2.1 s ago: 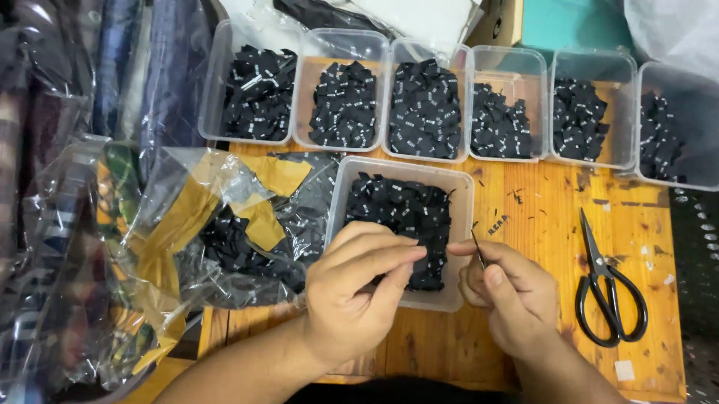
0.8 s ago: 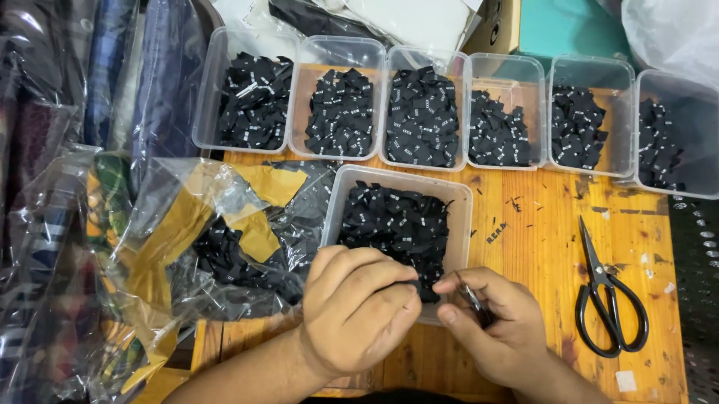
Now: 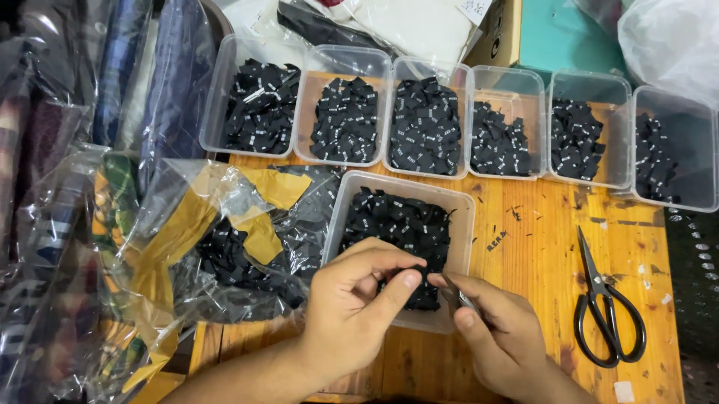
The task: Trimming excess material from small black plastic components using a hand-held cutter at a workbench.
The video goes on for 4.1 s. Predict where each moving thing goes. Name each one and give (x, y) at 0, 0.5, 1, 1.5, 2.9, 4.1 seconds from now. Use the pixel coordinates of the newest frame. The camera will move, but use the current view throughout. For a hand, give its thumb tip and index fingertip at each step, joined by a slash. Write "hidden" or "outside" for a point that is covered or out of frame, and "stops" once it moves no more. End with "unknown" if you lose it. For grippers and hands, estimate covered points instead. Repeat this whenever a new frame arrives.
small black label: (420, 270) (429, 284) stops
left hand: (413, 271)/(424, 263) (426, 287)/(432, 280) stops

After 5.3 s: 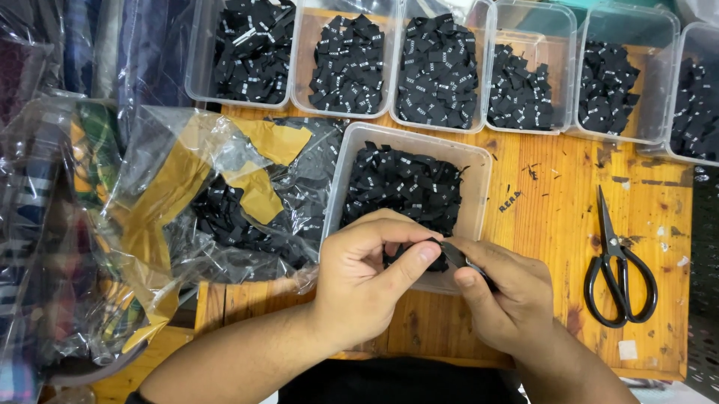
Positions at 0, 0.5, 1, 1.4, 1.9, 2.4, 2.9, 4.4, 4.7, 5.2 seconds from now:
black thread snips: (467, 263) (467, 262) (468, 261) (467, 262) (467, 262) (470, 262) (466, 263) (500, 245) (516, 240) (512, 241)
left hand: (434, 246)/(436, 241) (435, 247)/(437, 242) (435, 247)/(438, 242) (437, 249)/(440, 244) (437, 250)/(440, 243) (438, 251)/(441, 243) (441, 253)/(444, 246) (416, 241)/(442, 236) (287, 186)/(308, 179) (265, 132)/(267, 82)
right hand: (459, 275)/(442, 242) (460, 274)/(442, 244) (460, 271)/(439, 243) (460, 271)/(440, 246) (459, 273)/(439, 242) (463, 271)/(445, 240) (461, 272)/(440, 246) (491, 252)/(476, 223) (512, 261)/(492, 222) (509, 258)/(493, 220)

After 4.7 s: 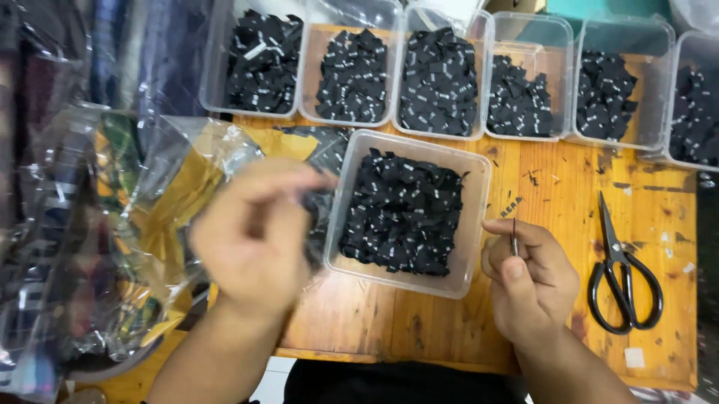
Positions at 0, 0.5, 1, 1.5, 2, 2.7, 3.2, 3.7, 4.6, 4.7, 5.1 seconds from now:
black thread snips: (515, 242) (511, 243) (516, 237) (518, 209) (523, 203) (529, 200) (574, 215) (569, 214) (557, 212) (557, 212) (548, 215)
left hand: (295, 188)/(313, 182) (275, 140)/(277, 93) (279, 133)/(284, 106) (293, 133)/(287, 97) (362, 205)/(393, 204) (392, 230)/(396, 230) (427, 236)/(444, 231) (383, 210)/(398, 216) (409, 220)/(384, 227) (399, 218)/(395, 216) (401, 224)/(406, 193)
right hand: (510, 262)/(491, 225) (508, 260)/(492, 223) (515, 259)/(501, 219) (512, 223)/(517, 192) (514, 218)/(530, 190) (517, 216)/(542, 184) (531, 216)/(549, 216) (527, 215)/(546, 217) (515, 215)/(533, 212) (515, 216)/(531, 217) (509, 219)/(517, 211)

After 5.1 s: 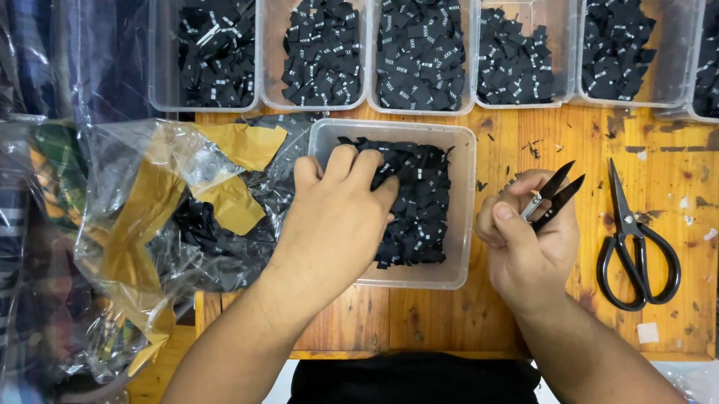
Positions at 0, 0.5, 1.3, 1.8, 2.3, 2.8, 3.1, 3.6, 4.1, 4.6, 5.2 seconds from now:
black thread snips: (547, 199) (545, 199) (546, 202) (514, 190) (494, 197) (495, 195) (490, 195) stops
left hand: (385, 217)/(387, 183) (402, 233)/(374, 229) (342, 160)/(373, 164) (366, 234)/(352, 206) (376, 188)/(390, 168) (406, 257)/(422, 174) (377, 221)/(406, 204) (395, 211)/(407, 171) (372, 237)/(384, 196) (336, 232)/(354, 255) (351, 247)/(356, 230)
right hand: (503, 205)/(511, 196) (499, 205)/(507, 196) (502, 205)/(508, 196) (469, 199)/(488, 179) (454, 207)/(469, 184) (458, 205)/(470, 182) (452, 204)/(466, 183) stops

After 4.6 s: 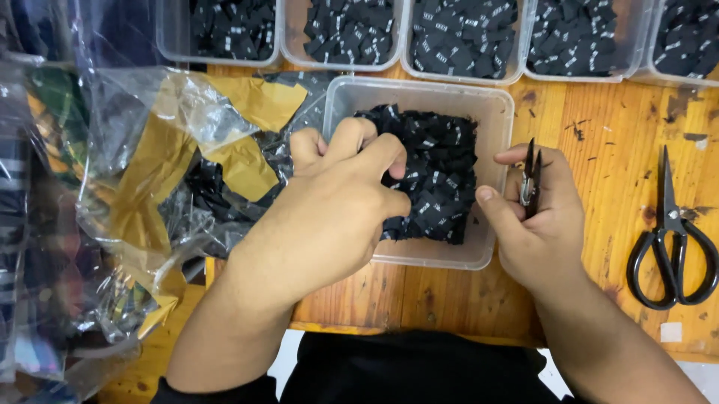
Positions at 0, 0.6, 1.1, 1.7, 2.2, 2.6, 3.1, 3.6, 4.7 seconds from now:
black thread snips: (530, 182) (532, 184) (532, 186) (532, 187) (531, 188) (553, 192) (522, 235) (542, 222) (504, 193)
small black label: hidden hidden hidden hidden hidden hidden (468, 240) (478, 223) (448, 181)
left hand: (359, 211)/(377, 236) (374, 227)/(381, 209) (392, 166)/(431, 130) (362, 207)/(386, 222) (354, 211)/(379, 228) (387, 206)/(392, 231) (469, 231)/(454, 250) (452, 222)/(490, 164) (424, 173)/(430, 113)
right hand: (486, 187)/(501, 164) (487, 191)/(502, 168) (487, 191)/(500, 168) (487, 192)/(500, 169) (488, 193)/(499, 170) (503, 195)/(516, 170) (485, 248)/(464, 224) (493, 237)/(484, 236) (474, 190)/(454, 196)

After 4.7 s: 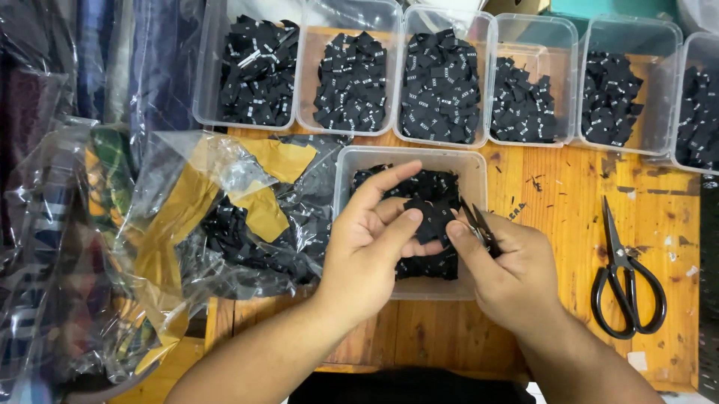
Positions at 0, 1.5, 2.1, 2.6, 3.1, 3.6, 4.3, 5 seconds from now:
black thread snips: (481, 230) (493, 233) (486, 250) (498, 244) (494, 243) (512, 246) (565, 268) (563, 275)
small black label: (436, 220) (443, 226) (435, 235) (448, 227) (439, 234) (453, 249) (523, 273) (509, 269)
left hand: (417, 213)/(420, 166) (416, 220)/(434, 215) (409, 213)/(441, 220) (413, 214)/(433, 227) (429, 232)/(426, 235) (447, 261)/(449, 253) (539, 291)/(531, 282) (513, 273)/(507, 275)
right hand: (456, 227)/(441, 233) (460, 232)/(448, 238) (449, 246)/(428, 247) (462, 241)/(449, 232) (456, 243)/(448, 234) (460, 251)/(460, 248) (522, 270)/(518, 270) (511, 277)/(512, 271)

